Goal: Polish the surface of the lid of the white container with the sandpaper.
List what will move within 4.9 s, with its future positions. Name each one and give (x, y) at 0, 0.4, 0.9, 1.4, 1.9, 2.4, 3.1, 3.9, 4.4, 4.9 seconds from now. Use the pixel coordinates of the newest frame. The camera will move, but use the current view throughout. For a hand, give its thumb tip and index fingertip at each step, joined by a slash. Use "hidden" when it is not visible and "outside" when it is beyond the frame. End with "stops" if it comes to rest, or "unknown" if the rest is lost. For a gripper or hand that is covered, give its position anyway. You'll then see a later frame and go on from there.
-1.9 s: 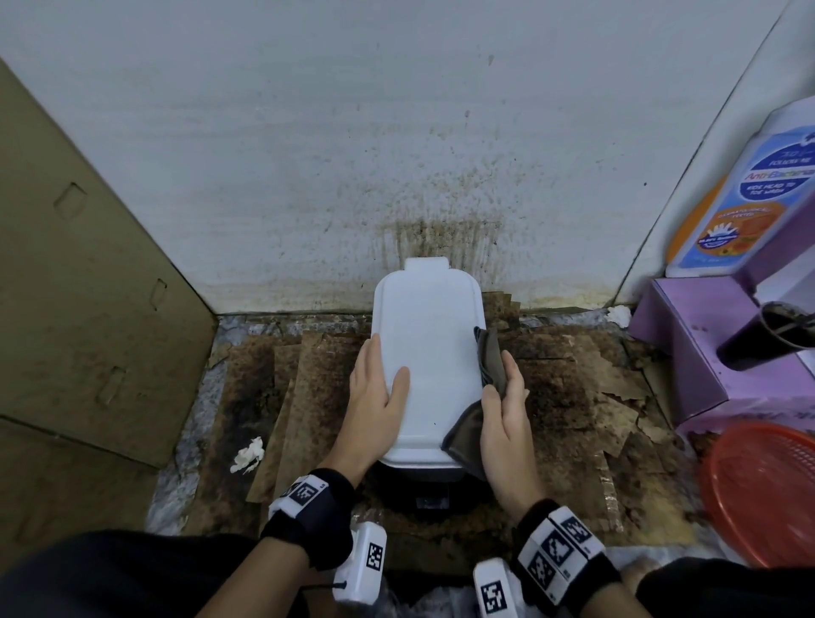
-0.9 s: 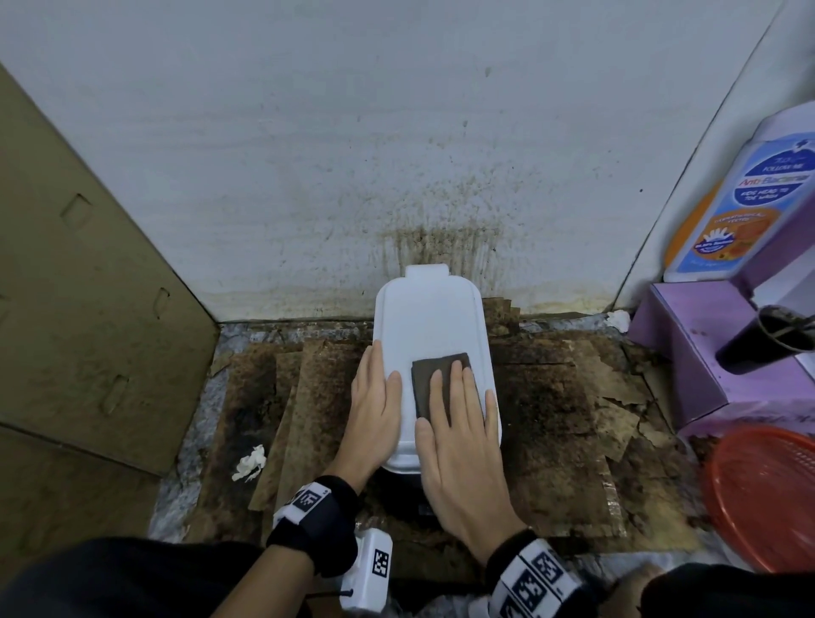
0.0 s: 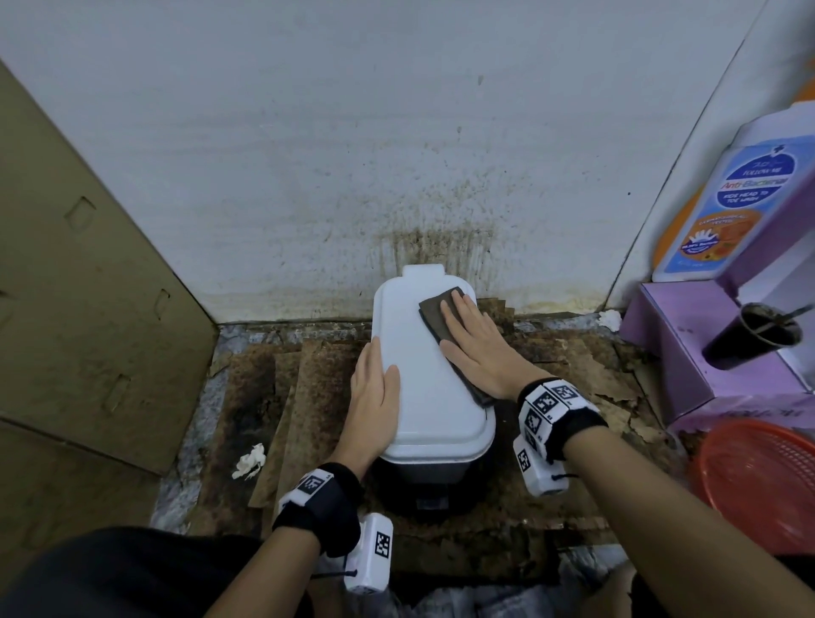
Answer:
white lidded container: (430, 380) (426, 380) (425, 380) (411, 379) (400, 380) (380, 380) (374, 378) stops
folded dark sandpaper: (450, 338) (446, 344) (447, 361) (440, 361) (448, 406) (428, 406) (423, 379) (422, 373) (427, 402) (421, 383)
left hand: (392, 365)/(375, 335) (391, 366)/(375, 336) (392, 365)/(374, 336) (372, 366)/(354, 335) (360, 366)/(347, 334) (338, 369)/(334, 334) (334, 368)/(327, 332) stops
right hand: (441, 342)/(444, 304) (439, 367)/(451, 332) (428, 389)/(451, 344) (429, 366)/(448, 321) (450, 385)/(461, 360) (423, 401)/(441, 360) (412, 375)/(431, 333) (414, 366)/(428, 328) (423, 395)/(426, 357) (419, 382)/(435, 348)

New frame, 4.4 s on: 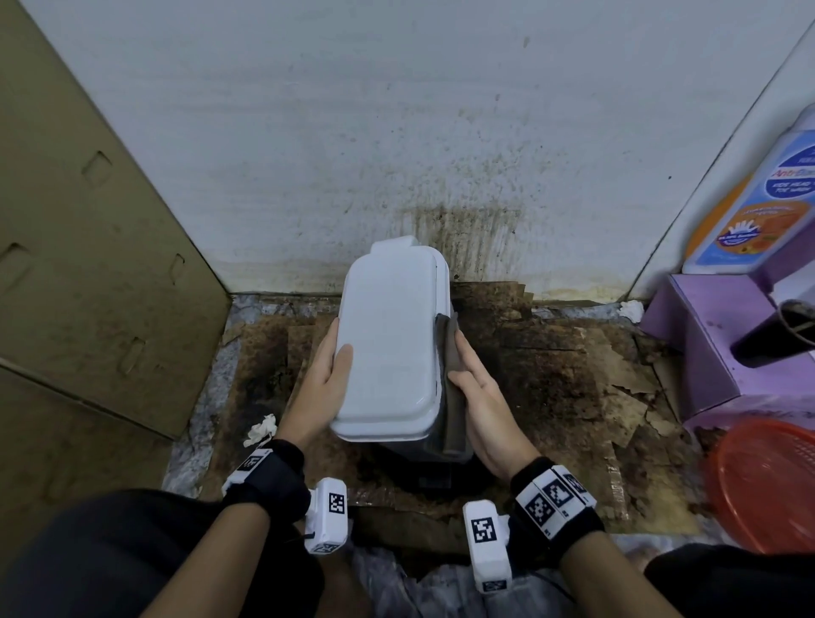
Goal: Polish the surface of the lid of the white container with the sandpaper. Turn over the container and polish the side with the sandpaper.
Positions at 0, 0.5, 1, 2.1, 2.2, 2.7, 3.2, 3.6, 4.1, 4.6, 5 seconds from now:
white lidded container: (395, 356) (398, 356) (419, 355) (449, 357) (452, 358) (451, 358) (450, 358) (454, 357) (424, 349) (396, 343) (394, 347)
folded dark sandpaper: (451, 382) (447, 362) (478, 372) (454, 328) (445, 351) (448, 334) (503, 350) (513, 383) (483, 369) (481, 380) (406, 361)
left hand: (351, 344)/(345, 311) (357, 344)/(349, 308) (377, 340)/(366, 307) (403, 353)/(398, 320) (401, 353)/(397, 320) (402, 352)/(398, 320) (406, 351)/(401, 318) (409, 332)/(395, 312) (465, 354)/(439, 309) (404, 351)/(384, 305) (386, 344)/(358, 310)
right hand: (448, 375)/(452, 336) (446, 361)/(463, 327) (482, 348)/(484, 322) (445, 350)/(456, 316) (440, 381)/(451, 341) (443, 361)/(455, 324) (498, 357)/(517, 329) (519, 358)/(495, 351) (484, 359)/(480, 338) (486, 360)/(482, 343) (415, 357)/(420, 334)

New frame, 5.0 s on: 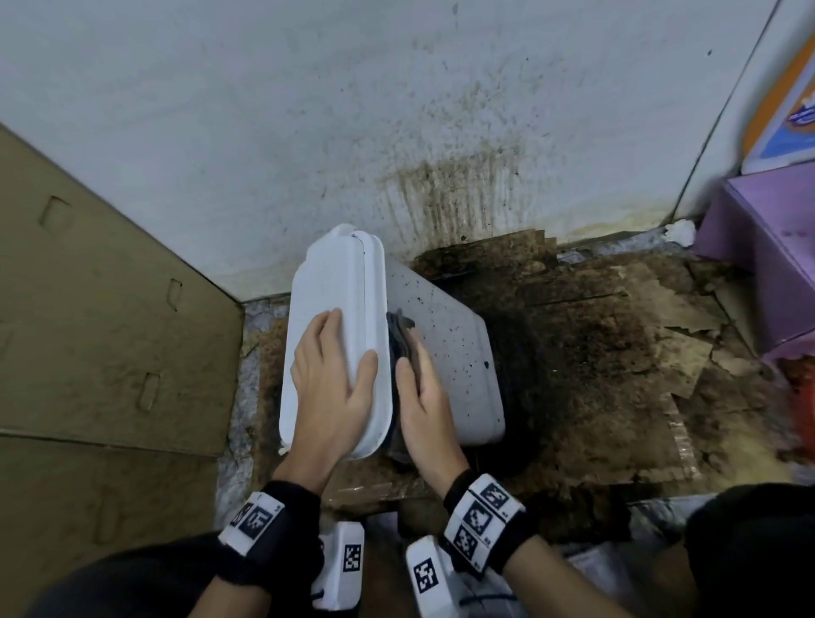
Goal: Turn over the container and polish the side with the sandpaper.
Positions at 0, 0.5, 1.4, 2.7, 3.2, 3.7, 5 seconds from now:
folded dark sandpaper: (399, 363) (395, 356) (441, 375) (383, 382) (410, 389) (393, 380) (455, 393)
left hand: (368, 352)/(336, 315) (366, 352)/(328, 311) (354, 356)/(317, 315) (337, 357)/(307, 317) (332, 359)/(303, 321) (327, 361)/(296, 322) (315, 362)/(289, 326)
right hand: (406, 358)/(412, 327) (404, 373)/(405, 334) (442, 378)/(450, 348) (388, 406)/(387, 360) (406, 399)/(415, 359) (395, 398)/(402, 358) (451, 390)/(472, 369)

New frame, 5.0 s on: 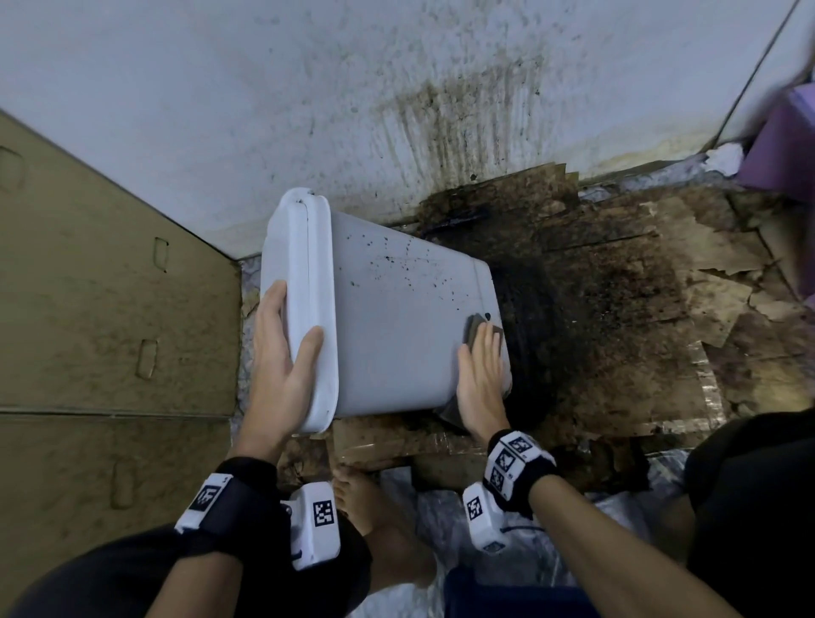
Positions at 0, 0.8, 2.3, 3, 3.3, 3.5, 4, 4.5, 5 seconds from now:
folded dark sandpaper: (469, 350) (448, 350) (481, 352) (468, 351) (472, 357) (415, 349) (478, 365) (395, 346) (476, 368)
right hand: (464, 348)/(486, 324) (436, 356)/(461, 327) (473, 355)/(498, 334) (473, 352)/(478, 322) (474, 351)/(488, 329) (419, 355)/(424, 319) (486, 358)/(494, 331) (406, 368)/(405, 323) (474, 369)/(494, 343)

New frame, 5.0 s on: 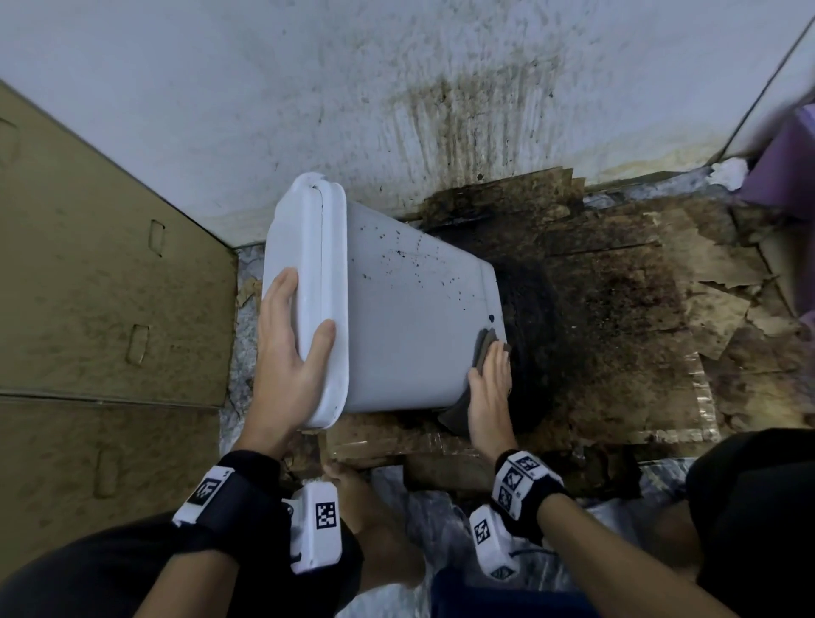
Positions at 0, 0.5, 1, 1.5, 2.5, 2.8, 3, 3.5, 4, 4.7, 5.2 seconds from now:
folded dark sandpaper: (476, 370) (411, 340) (388, 341) (359, 290) (423, 282) (400, 285) (411, 282) (399, 277) (416, 291) (430, 295) (398, 304)
left hand: (325, 319)/(297, 275) (321, 319)/(292, 277) (317, 320)/(289, 276) (316, 324)/(285, 273) (317, 321)/(288, 274) (317, 320)/(285, 272) (320, 319)/(290, 269) (320, 318)/(290, 268) (323, 321)/(293, 268) (313, 320)/(287, 273) (304, 323)/(279, 279)
right hand: (474, 370)/(495, 345) (408, 369)/(421, 321) (388, 360)/(395, 309) (355, 285)/(358, 236) (420, 267)/(427, 232) (400, 276)/(396, 233) (404, 267)/(410, 227) (395, 276)/(399, 232) (421, 285)/(420, 243) (429, 287)/(435, 251) (395, 299)/(405, 259)

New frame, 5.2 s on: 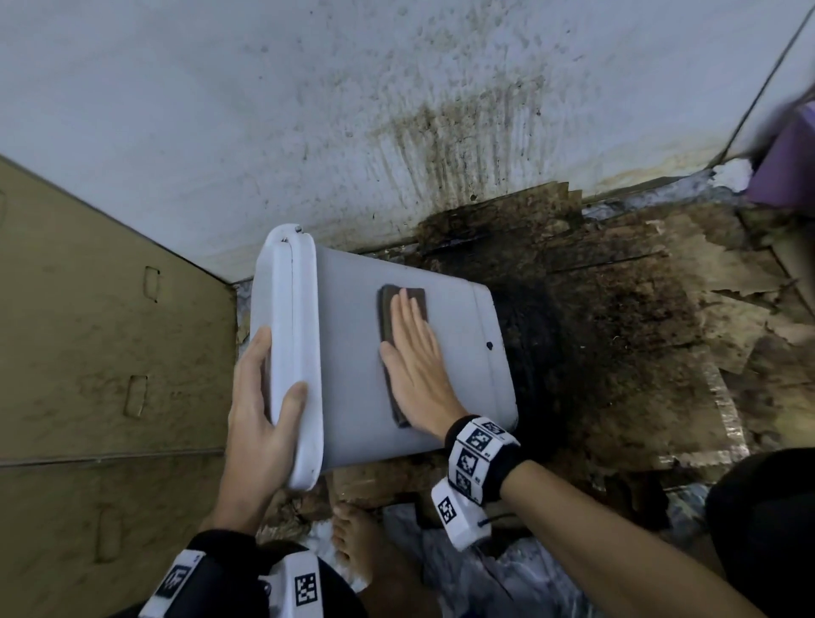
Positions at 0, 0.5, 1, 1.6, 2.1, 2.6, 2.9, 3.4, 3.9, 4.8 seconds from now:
folded dark sandpaper: (395, 344) (469, 330) (465, 334) (475, 369) (377, 355) (373, 346) (431, 319) (382, 317) (394, 315) (365, 366)
right hand: (391, 340)/(399, 296) (463, 322)/(480, 295) (461, 324)/(477, 302) (456, 363)/(483, 337) (375, 356)/(382, 309) (368, 344)/(375, 298) (427, 310)/(433, 274) (377, 307)/(378, 264) (387, 297)/(396, 263) (361, 375)/(363, 327)

